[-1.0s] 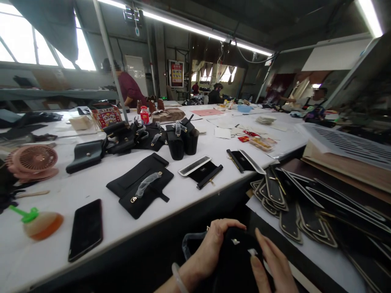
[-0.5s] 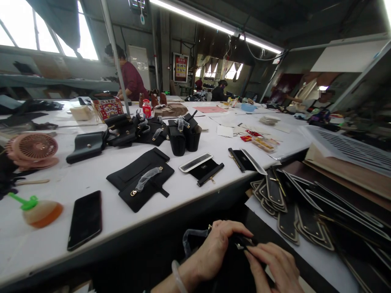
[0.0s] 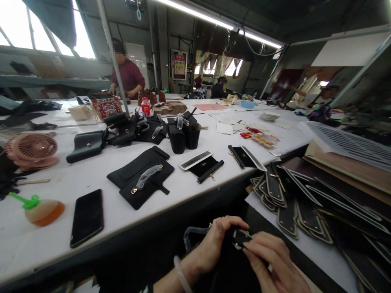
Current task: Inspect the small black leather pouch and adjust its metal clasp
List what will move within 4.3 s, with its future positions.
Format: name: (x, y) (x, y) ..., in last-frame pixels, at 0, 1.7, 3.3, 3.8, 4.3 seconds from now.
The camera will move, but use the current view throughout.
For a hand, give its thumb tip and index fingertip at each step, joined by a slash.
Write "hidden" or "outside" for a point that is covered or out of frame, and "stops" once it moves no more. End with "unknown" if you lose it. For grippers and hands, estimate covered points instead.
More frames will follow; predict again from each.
small black leather pouch with metal studs: (235, 257) (231, 255) (223, 258) (225, 255) (228, 256)
left hand: (218, 220)/(247, 228) (224, 241)/(222, 217) (212, 277)/(206, 248) (216, 262)/(218, 245) (216, 265)/(217, 241)

